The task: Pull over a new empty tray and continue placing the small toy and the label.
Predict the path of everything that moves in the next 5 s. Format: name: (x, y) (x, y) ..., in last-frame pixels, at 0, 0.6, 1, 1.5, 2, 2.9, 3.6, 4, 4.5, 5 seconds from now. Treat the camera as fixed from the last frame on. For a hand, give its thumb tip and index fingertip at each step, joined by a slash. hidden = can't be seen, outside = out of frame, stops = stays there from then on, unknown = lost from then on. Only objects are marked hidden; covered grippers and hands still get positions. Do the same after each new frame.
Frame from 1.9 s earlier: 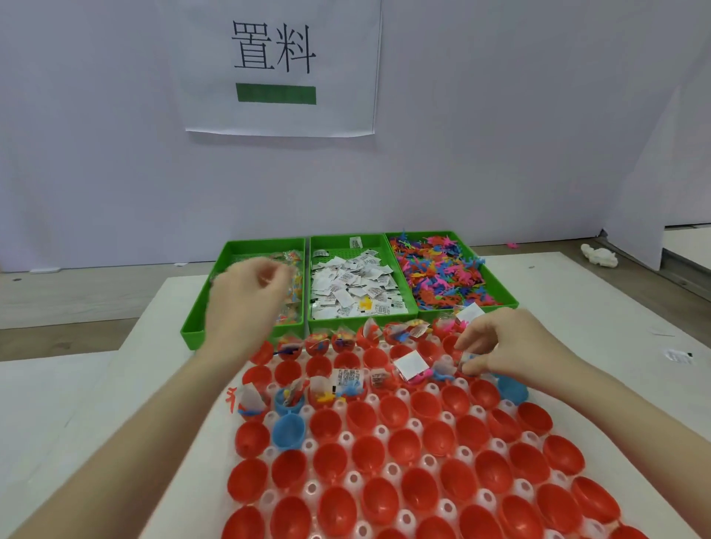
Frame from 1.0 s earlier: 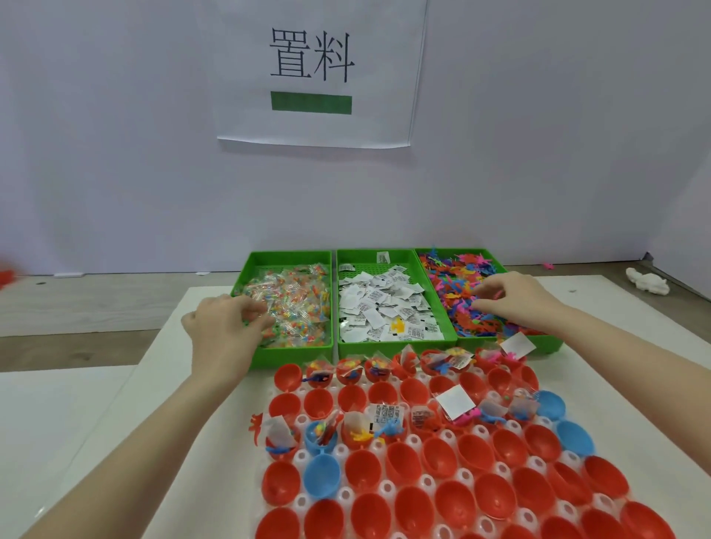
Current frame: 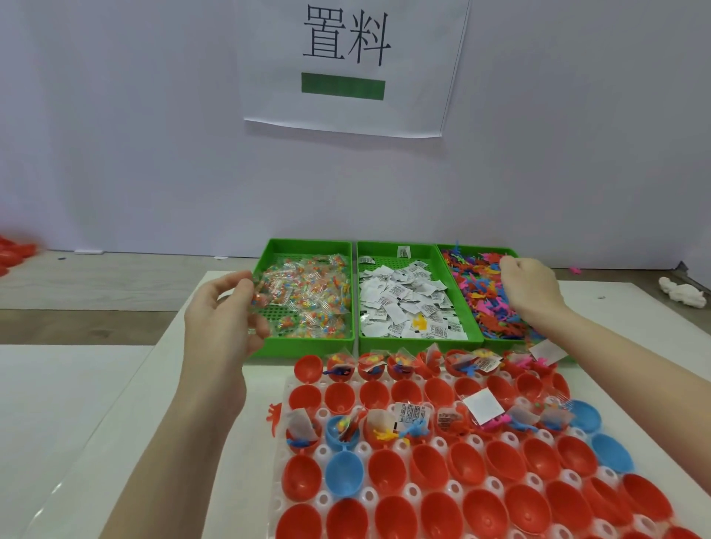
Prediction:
clear packet of colorful pieces: (259, 298) (299, 302) (306, 302) (443, 349) (486, 368) hidden hidden hidden hidden hidden
white paper label: hidden hidden (398, 289) (466, 347) (527, 386) (612, 384) (589, 406) hidden hidden hidden
dark blue plastic toy: hidden hidden hidden (529, 346) (567, 374) (608, 375) (584, 406) (580, 416) hidden hidden
left hand: (249, 277)/(254, 270) (323, 291)/(301, 267) (330, 288)/(322, 278) (459, 310)/(497, 340) (514, 375)/(498, 346) (566, 359)/(595, 328) (643, 487)/(594, 429) (639, 487)/(591, 429) (576, 402)/(553, 403) (280, 287)/(280, 298)
right hand: (503, 260)/(511, 284) (394, 316)/(408, 316) (394, 284)/(410, 292) (469, 348)/(471, 349) (582, 372)/(544, 332) (572, 361)/(581, 354) (581, 395)/(571, 385) (567, 401)/(554, 400) (557, 410)/(549, 383) (533, 407)/(539, 410)

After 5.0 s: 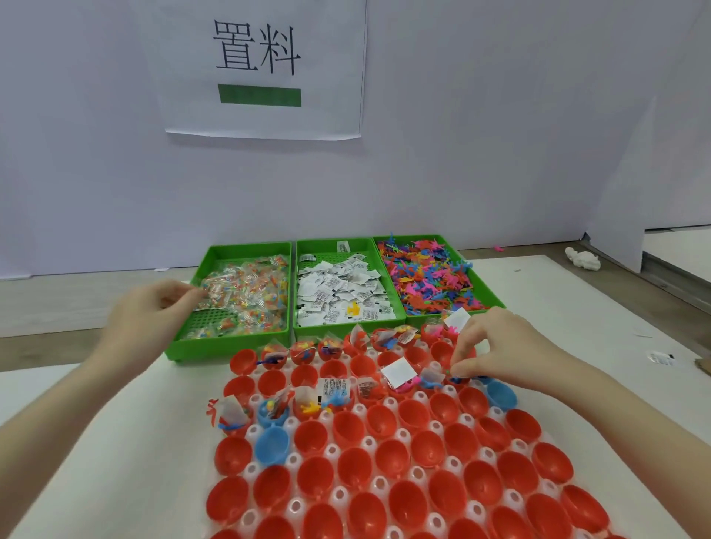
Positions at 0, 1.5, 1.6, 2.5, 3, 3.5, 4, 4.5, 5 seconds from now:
clear packet of colorful pieces: hidden hidden hidden (154, 377) (176, 397) (203, 422) (212, 414) (220, 405) (234, 479)
white paper label: hidden hidden hidden (358, 282) (235, 415) (252, 423) (263, 441) (231, 408) (236, 482)
red-orange plastic toy: hidden hidden hidden hidden hidden hidden (279, 400) (225, 395) hidden
left hand: (211, 290)/(211, 299) (225, 284)/(221, 292) (205, 269)/(215, 294) (145, 382)/(157, 376) (230, 412)/(269, 411) (246, 417)/(235, 410) (253, 432)/(263, 409) (214, 426)/(204, 376) (206, 537)/(199, 501)
right hand: (442, 367)/(445, 369) (454, 271)/(448, 286) (433, 262)/(437, 279) (345, 283)/(357, 286) (225, 434)/(245, 435) (265, 383)/(230, 365) (270, 407)/(242, 399) (218, 395)/(216, 370) (223, 471)/(212, 471)

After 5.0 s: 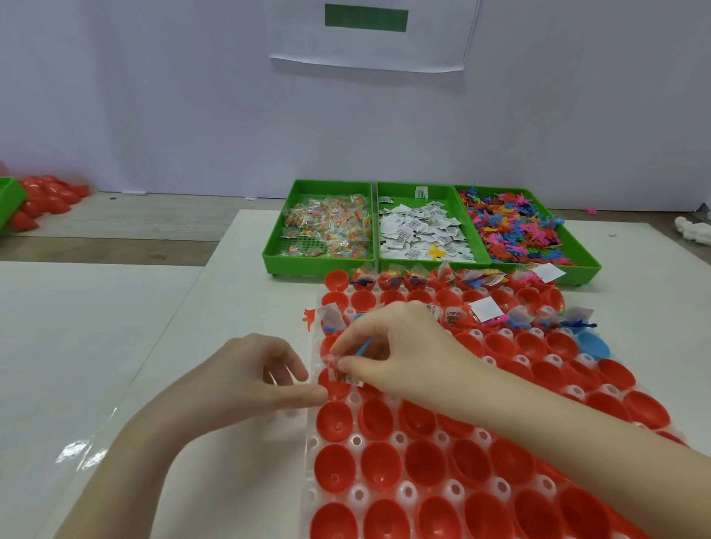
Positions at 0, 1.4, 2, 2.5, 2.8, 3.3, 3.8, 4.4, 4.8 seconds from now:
clear packet of colorful pieces: hidden hidden hidden (315, 212) (288, 246) (294, 279) (337, 281) (362, 317) (370, 315)
white paper label: hidden hidden hidden hidden hidden hidden (387, 220) (372, 305) (366, 308)
pink plastic toy: hidden hidden hidden hidden hidden hidden hidden (422, 296) (423, 279)
left hand: (331, 398)/(309, 380) (354, 226)/(352, 207) (332, 226)/(326, 229) (305, 195)/(308, 201) (273, 231)/(283, 225) (311, 274)/(283, 260) (332, 290)/(345, 267) (369, 317)/(384, 287) (359, 305)/(381, 295)
right hand: (333, 358)/(324, 357) (532, 241)/(534, 239) (505, 255)/(521, 258) (531, 216)/(516, 214) (416, 242)/(425, 245) (415, 258)/(417, 252) (384, 231)/(394, 236) (357, 318)/(366, 298) (411, 297)/(381, 240)

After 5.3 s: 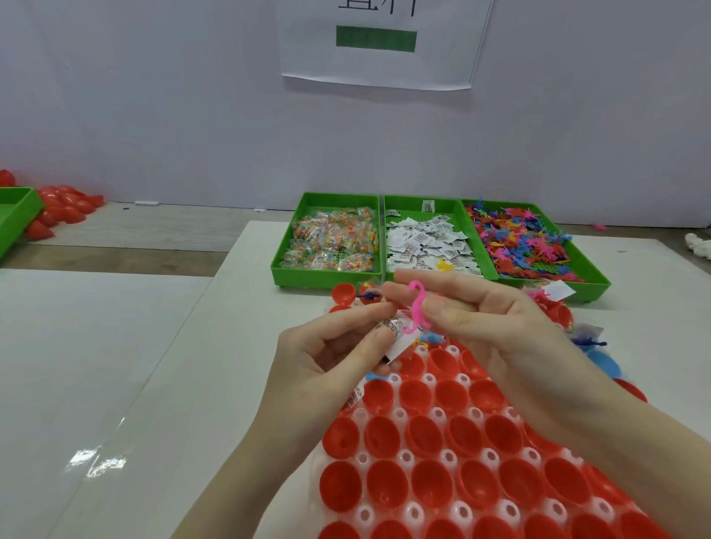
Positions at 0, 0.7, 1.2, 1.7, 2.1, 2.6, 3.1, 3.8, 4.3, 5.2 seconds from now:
clear packet of colorful pieces: (391, 331) (374, 334) (382, 377) hidden hidden hidden (377, 394) stops
white paper label: (400, 339) (369, 345) hidden hidden hidden hidden (379, 398) stops
pink plastic toy: (418, 308) (381, 342) (391, 377) (378, 386) (374, 399) (378, 399) (383, 403) stops
clear packet of colorful pieces: hidden hidden hidden hidden hidden hidden hidden hidden (313, 241) (303, 274)
left hand: (398, 342)/(416, 308) (378, 340)/(374, 290) (392, 386)/(388, 364) (375, 392)/(375, 380) (374, 396)/(372, 390) (373, 393)/(373, 384) (326, 244)/(330, 245) (340, 242)/(326, 247) (321, 236)/(312, 238) (296, 272)/(305, 264)
right hand: (430, 308)/(389, 271) (371, 339)/(367, 312) (377, 367)/(378, 371) (358, 372)/(368, 369) (386, 389)/(356, 400) (417, 408)/(389, 400) (406, 402)/(399, 386) (551, 255)/(552, 254) (552, 267)/(567, 276) (453, 260)/(472, 271)

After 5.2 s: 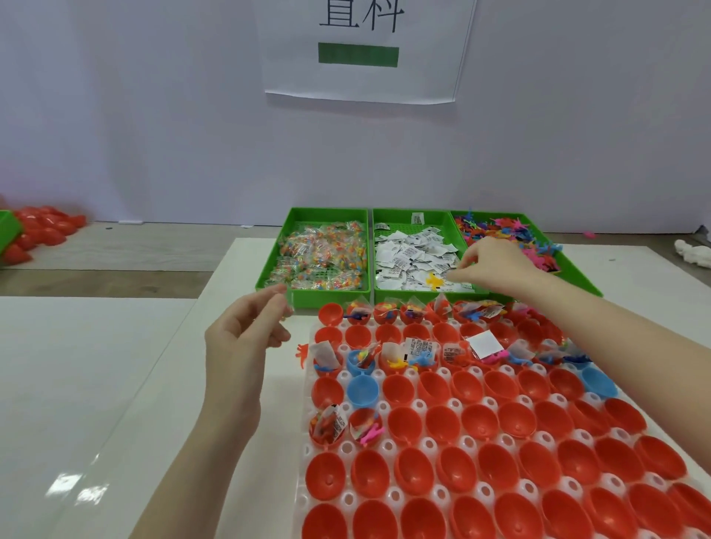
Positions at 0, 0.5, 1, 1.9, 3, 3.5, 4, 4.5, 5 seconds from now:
clear packet of colorful pieces: (284, 298) (284, 305) (306, 315) (379, 344) (405, 368) (408, 416) (406, 420) stops
white paper label: hidden (462, 283) (458, 256) (384, 332) (410, 374) (407, 416) (408, 421) (409, 427) (409, 427)
orange plastic toy: hidden hidden hidden (446, 318) (415, 356) (416, 416) (412, 424) (408, 432) (408, 432)
left hand: (278, 296)/(287, 288) (279, 301)/(284, 290) (305, 311)/(312, 299) (387, 338)/(395, 311) (402, 372)/(425, 334) (380, 372)/(406, 361) (324, 296)/(339, 292) (347, 275)/(327, 273) (298, 239)/(290, 237)
right hand: (442, 275)/(462, 286) (452, 272)/(467, 270) (455, 237)/(455, 247) (383, 317)/(381, 325) (411, 353)/(396, 338) (419, 400)/(403, 408) (414, 411)/(381, 415) (406, 438)/(384, 393) (531, 286)/(542, 278)

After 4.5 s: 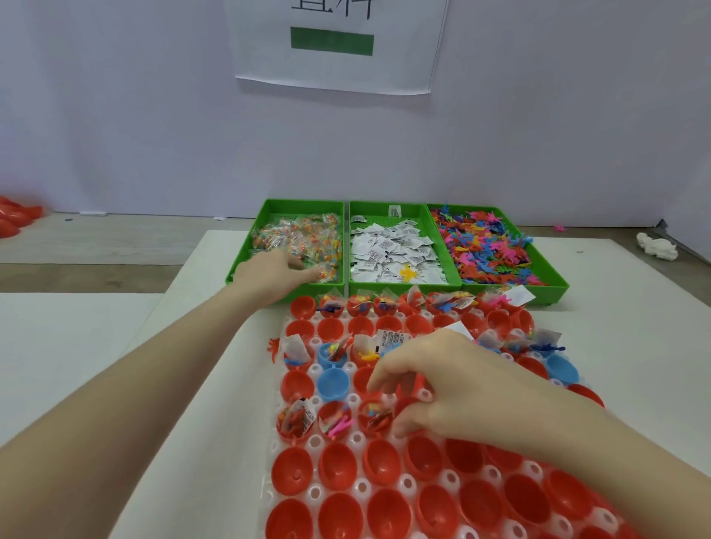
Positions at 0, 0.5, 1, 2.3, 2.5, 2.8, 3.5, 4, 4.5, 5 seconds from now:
clear packet of colorful pieces: hidden (270, 234) (272, 273) (244, 292) (243, 291) (253, 292) (371, 327) (383, 341) (383, 343) (380, 347)
white paper label: hidden hidden hidden hidden hidden (373, 218) (378, 335) (411, 360) (404, 360) (385, 357)
orange plastic dinosaur toy: hidden hidden (508, 273) hidden hidden hidden hidden (431, 348) (415, 358) (398, 351)
left hand: (323, 267)/(302, 265) (269, 230)/(261, 228) (275, 266)/(268, 245) (245, 287)/(240, 274) (245, 287)/(239, 274) (260, 288)/(254, 272) (376, 335)/(387, 301) (409, 355)/(421, 318) (410, 360)/(419, 311) (382, 351)/(406, 318)
right hand: (376, 428)/(354, 385) (503, 277)/(514, 270) (506, 262)/(518, 274) (359, 269)/(373, 265) (364, 253)/(388, 263) (380, 204)/(386, 220) (399, 305)/(381, 318) (430, 343)/(400, 321) (412, 361)/(413, 314) (404, 349)/(384, 334)

